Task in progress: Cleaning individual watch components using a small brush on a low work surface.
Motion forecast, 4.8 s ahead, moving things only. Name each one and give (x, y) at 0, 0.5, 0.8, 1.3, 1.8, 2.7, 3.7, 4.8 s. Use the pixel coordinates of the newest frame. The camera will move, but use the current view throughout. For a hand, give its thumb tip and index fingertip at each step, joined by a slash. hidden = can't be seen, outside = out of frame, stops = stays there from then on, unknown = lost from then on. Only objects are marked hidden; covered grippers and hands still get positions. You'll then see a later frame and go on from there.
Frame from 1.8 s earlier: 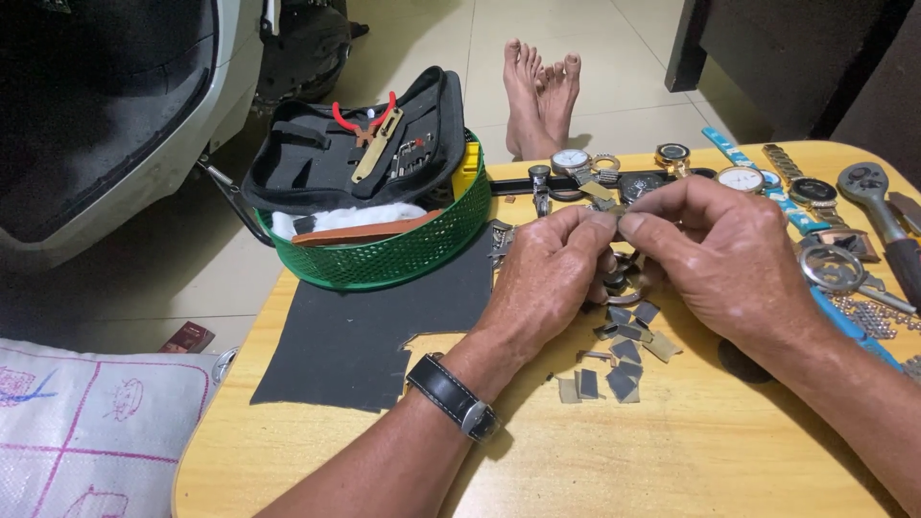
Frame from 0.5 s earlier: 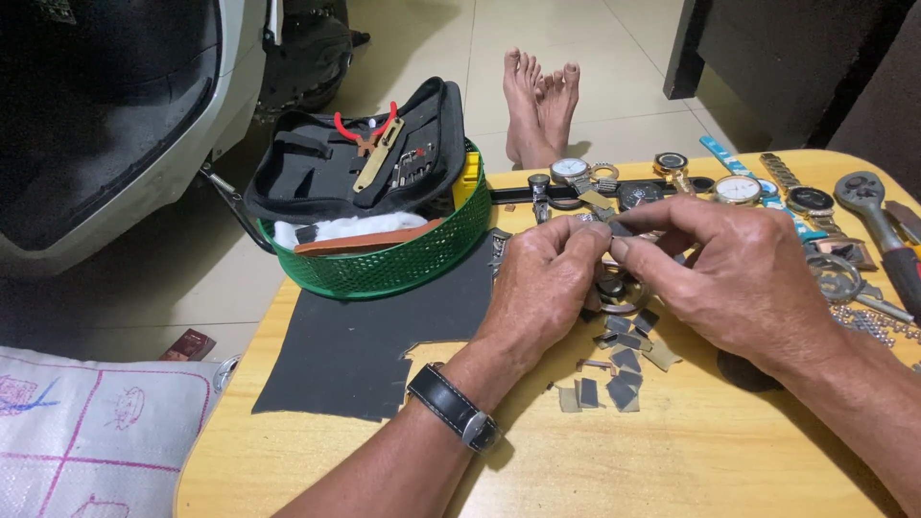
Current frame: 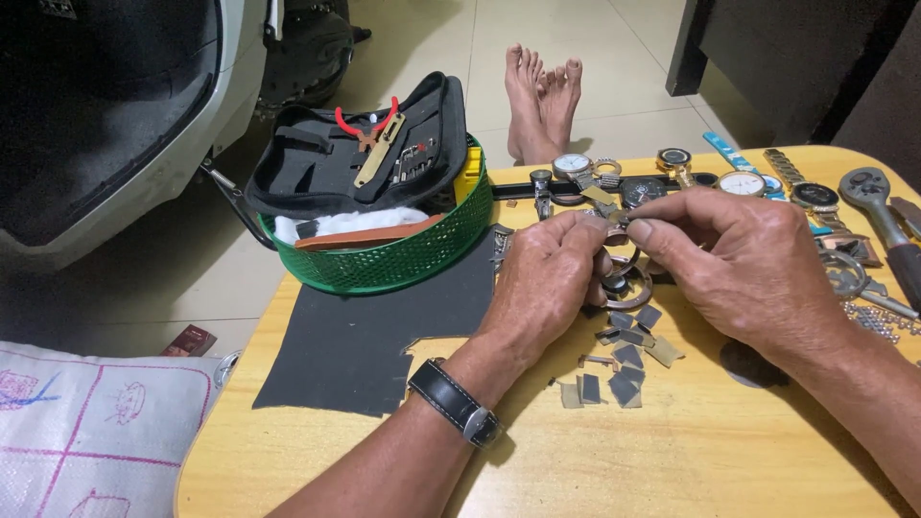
left hand: (596, 228)/(616, 250) (598, 226)/(605, 264) (594, 224)/(605, 260) (589, 221)/(608, 250) (593, 224)/(599, 262) stops

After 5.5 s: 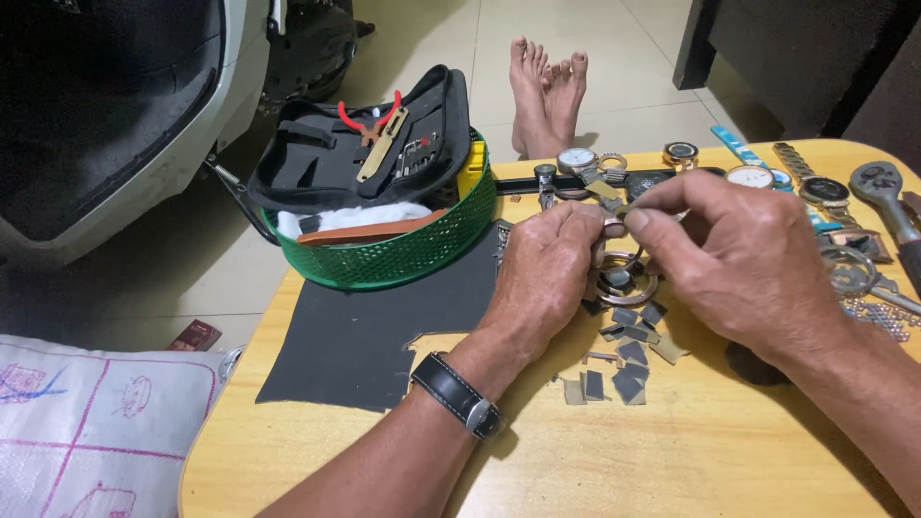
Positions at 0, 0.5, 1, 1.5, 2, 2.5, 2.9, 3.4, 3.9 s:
right hand: (647, 219)/(646, 216) (641, 229)/(637, 225) (642, 232)/(642, 229) (644, 230)/(643, 230) (642, 229)/(642, 231) (644, 224)/(642, 221) (639, 225)/(639, 221) (646, 222)/(644, 222) (653, 210)/(647, 193)

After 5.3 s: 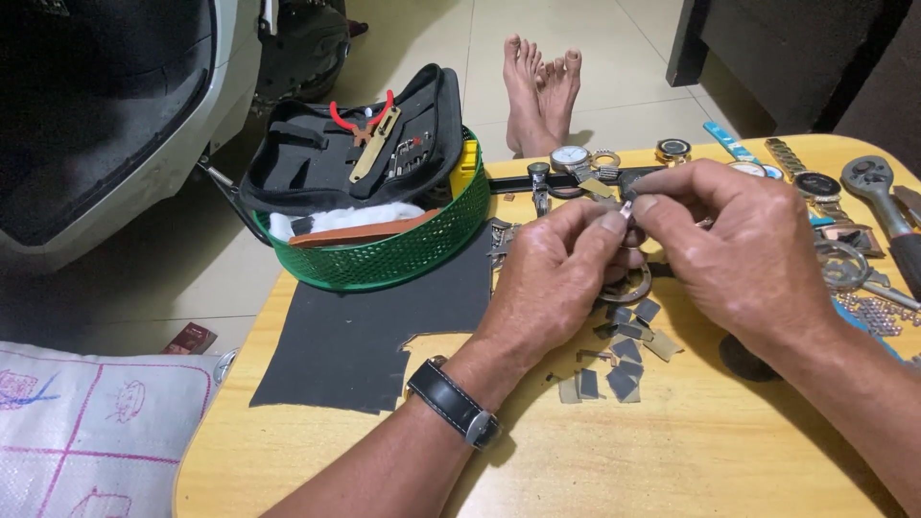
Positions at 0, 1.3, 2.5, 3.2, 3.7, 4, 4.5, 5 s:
small folded sandpaper piece: (630, 193) (623, 202) (620, 209) (628, 200) stops
right hand: (654, 206)/(644, 194) (644, 208)/(638, 190) (639, 219)/(633, 198) (655, 203)/(644, 187) (651, 213)/(643, 197) (640, 214)/(635, 197) (649, 211)/(638, 203) (653, 209)/(641, 197)

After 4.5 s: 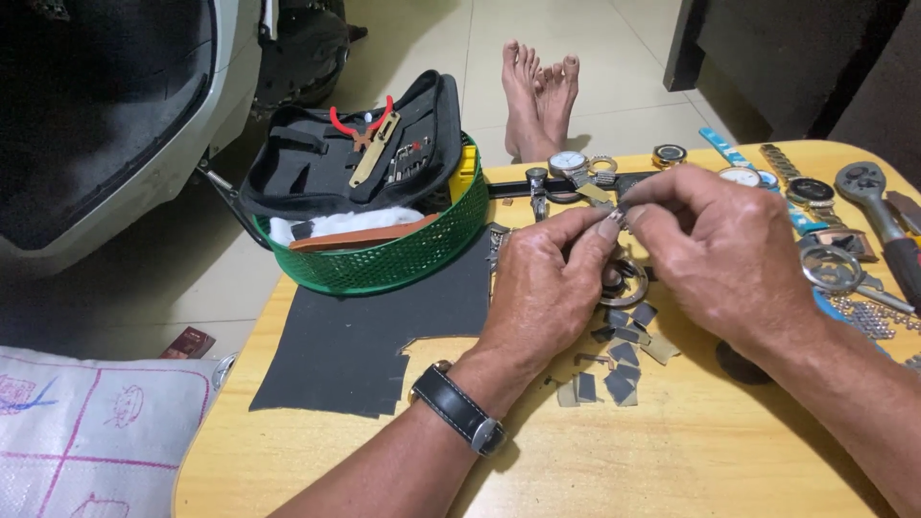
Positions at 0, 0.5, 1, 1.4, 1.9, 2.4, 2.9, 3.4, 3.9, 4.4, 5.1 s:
rose-gold watch case ring: (617, 223) (618, 223) (605, 205) (611, 210) (614, 226) stops
small folded sandpaper piece: (625, 209) (627, 207) (657, 188) (631, 195) (622, 210) (621, 218) (625, 225) (624, 222) (631, 214) (623, 218) (622, 218)
left hand: (610, 233)/(625, 225) (610, 233)/(627, 227) (605, 222)/(619, 211) (601, 232)/(619, 206) (606, 239)/(621, 219) (606, 239)/(621, 227) (608, 250)/(623, 229) (607, 247)/(622, 233) (610, 246)/(622, 226) (604, 241)/(621, 227) (605, 246)/(619, 238)
right hand: (646, 212)/(635, 204) (649, 210)/(638, 198) (679, 185)/(669, 176) (654, 203)/(642, 185) (642, 210)/(661, 164) (638, 222)/(659, 169) (642, 231)/(657, 182) (641, 229)/(654, 183) (651, 212)/(664, 171) (641, 221)/(651, 198) (638, 218)/(661, 190)

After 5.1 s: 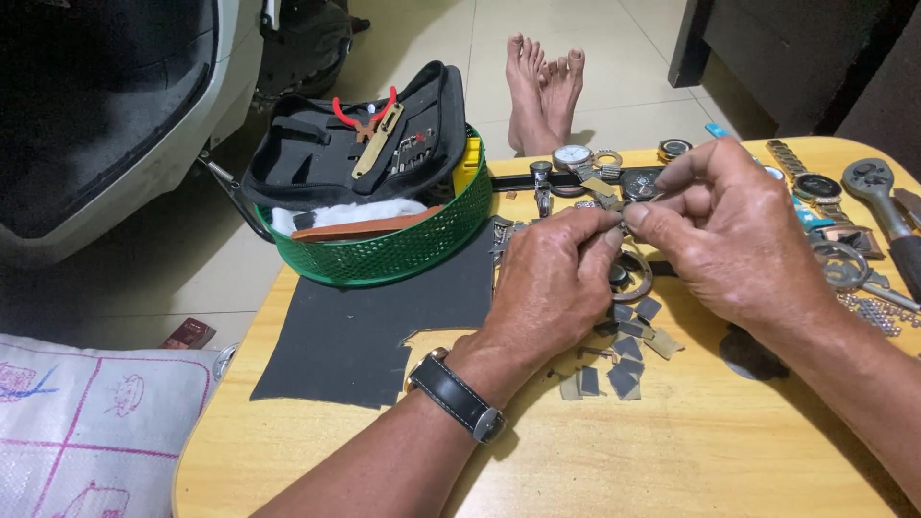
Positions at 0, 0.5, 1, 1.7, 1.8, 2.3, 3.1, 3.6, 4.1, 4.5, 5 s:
rose-gold watch case ring: (622, 226) (623, 227) (623, 228) (623, 225) (621, 226) (620, 223) (623, 222) (615, 202) (621, 208) stops
small folded sandpaper piece: (627, 214) (629, 214) (627, 214) (629, 213) (626, 211) (625, 213) (629, 205) (653, 192) (633, 193) (634, 190) (635, 184)
left hand: (610, 243)/(625, 235) (611, 242)/(626, 232) (614, 244)/(628, 236) (611, 240)/(627, 229) (612, 244)/(627, 233) (609, 238)/(622, 219) (615, 236)/(630, 225) (607, 211)/(622, 224) (612, 223)/(628, 208) stops
right hand: (644, 215)/(668, 187) (646, 219)/(658, 188) (644, 218)/(664, 183) (643, 216)/(661, 179) (640, 216)/(660, 181) (638, 215)/(661, 183) (649, 207)/(664, 179) (666, 200)/(672, 165) (646, 210)/(632, 184) (645, 210)/(641, 189) (655, 197)/(649, 182)

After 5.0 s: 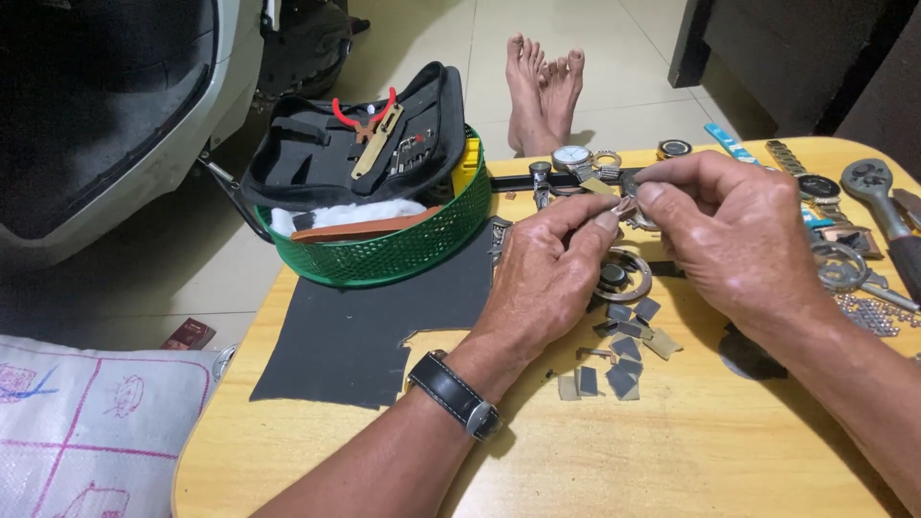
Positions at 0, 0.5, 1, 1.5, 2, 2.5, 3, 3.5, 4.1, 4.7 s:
small folded sandpaper piece: (633, 184) (657, 178) (649, 184) (636, 184) (635, 189) stops
left hand: (608, 223)/(624, 210) (604, 219)/(624, 202) (599, 201)/(612, 226) (612, 215)/(614, 231) (611, 214)/(624, 225) (598, 204)/(616, 212) (597, 203)/(609, 210) (607, 209)/(618, 221) (607, 211)/(616, 223) (631, 227)/(633, 225)
right hand: (653, 197)/(647, 182) (673, 190)/(666, 165) (663, 189)/(654, 177) (649, 211)/(641, 196) (646, 215)/(632, 193) (645, 208)/(625, 194) (655, 204)/(638, 199) (646, 202)/(629, 199) stops

